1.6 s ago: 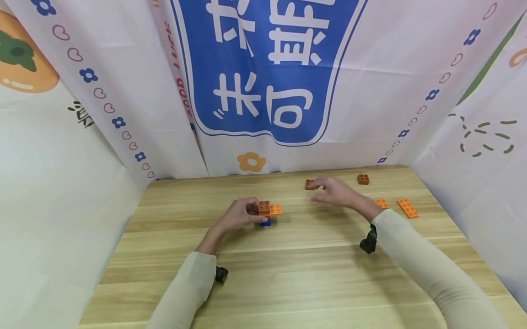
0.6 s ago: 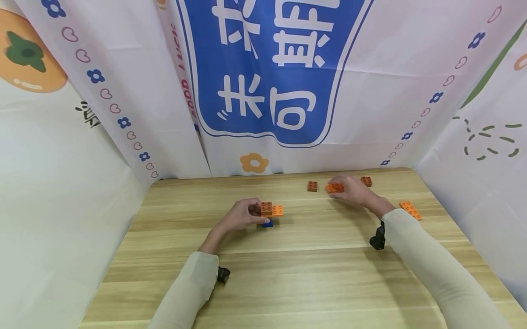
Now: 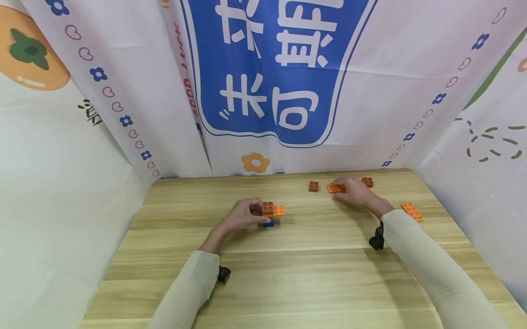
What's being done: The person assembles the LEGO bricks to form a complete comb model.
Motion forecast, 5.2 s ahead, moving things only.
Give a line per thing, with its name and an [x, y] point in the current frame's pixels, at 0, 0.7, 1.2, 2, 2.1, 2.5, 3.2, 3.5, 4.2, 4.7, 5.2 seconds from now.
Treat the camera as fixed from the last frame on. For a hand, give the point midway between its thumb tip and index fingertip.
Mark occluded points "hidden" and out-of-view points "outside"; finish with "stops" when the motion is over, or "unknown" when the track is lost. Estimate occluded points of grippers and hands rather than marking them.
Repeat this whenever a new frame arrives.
orange 2x4 LEGO plate: [337, 188] [337, 190] [337, 191] [337, 192] [336, 192] [335, 193] [328, 194] [323, 195] [310, 200] [302, 203] [293, 204]
right hand: [324, 190] [325, 191] [326, 192] [324, 193] [324, 193] [322, 194] [315, 195] [310, 197] [296, 202] [288, 205] [280, 207]

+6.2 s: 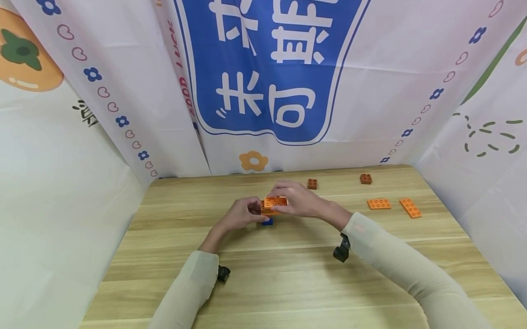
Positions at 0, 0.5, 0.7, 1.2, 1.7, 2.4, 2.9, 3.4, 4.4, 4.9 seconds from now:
right hand: [263, 204] [260, 204] [259, 205] [259, 204] [258, 205] [258, 203] [258, 203] [257, 203] [284, 187] [295, 187]

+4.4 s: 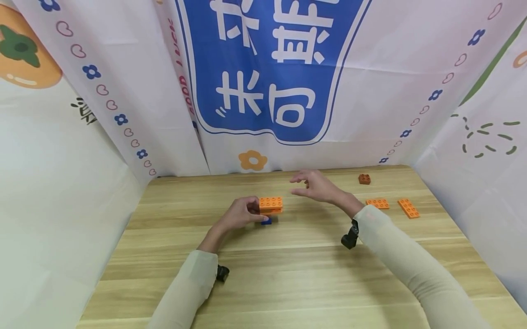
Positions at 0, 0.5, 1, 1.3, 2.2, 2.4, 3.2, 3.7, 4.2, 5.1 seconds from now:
brown 2x2 LEGO brick: [311, 184] [311, 184] [311, 183] [312, 184] [311, 187] [312, 188] [311, 189] [310, 188] [304, 189] [293, 191]
right hand: [283, 187] [294, 187] [301, 186] [301, 186] [302, 188] [302, 189] [301, 189] [299, 188] [294, 189] [284, 191]

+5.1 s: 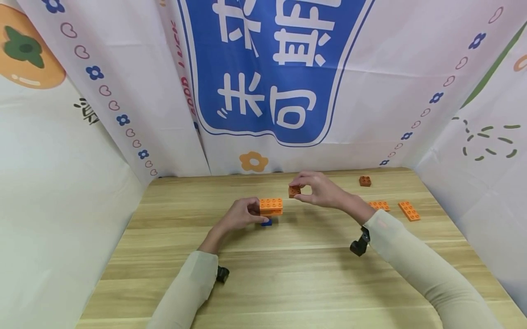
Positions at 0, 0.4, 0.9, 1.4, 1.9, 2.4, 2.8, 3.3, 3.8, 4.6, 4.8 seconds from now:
brown 2x2 LEGO brick: [294, 192] [289, 192] [282, 193] [275, 194] [269, 197] [266, 199] stops
right hand: [285, 192] [280, 193] [273, 195] [265, 197] [259, 200] [256, 201] stops

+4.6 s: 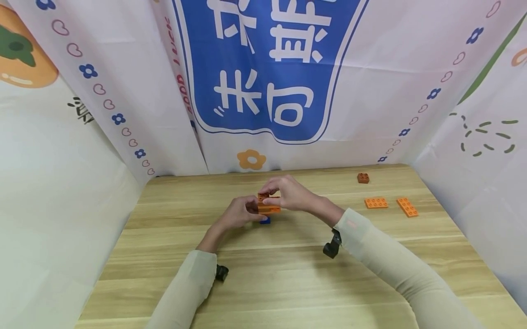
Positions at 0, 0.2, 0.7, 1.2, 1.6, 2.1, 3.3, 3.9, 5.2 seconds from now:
right hand: [253, 199] [253, 199] [257, 198] [272, 195] [287, 195] [304, 197] [351, 203] [360, 204] [367, 205]

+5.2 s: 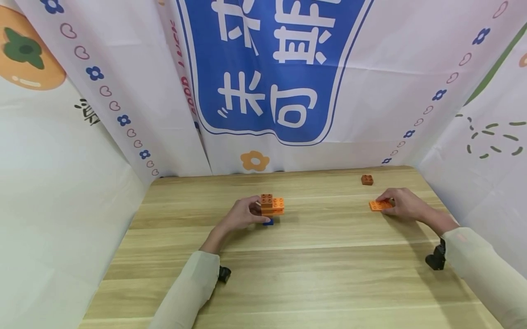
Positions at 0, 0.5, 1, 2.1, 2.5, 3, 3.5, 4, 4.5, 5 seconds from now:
orange 2x4 LEGO plate: [380, 206] [380, 206] [375, 202] [348, 196] [339, 196] [326, 195] [315, 194] [305, 195] [294, 195] [286, 195]
right hand: [371, 206] [370, 206] [364, 204] [338, 199] [329, 198] [315, 198] [304, 197] [293, 197] [284, 197] [276, 198]

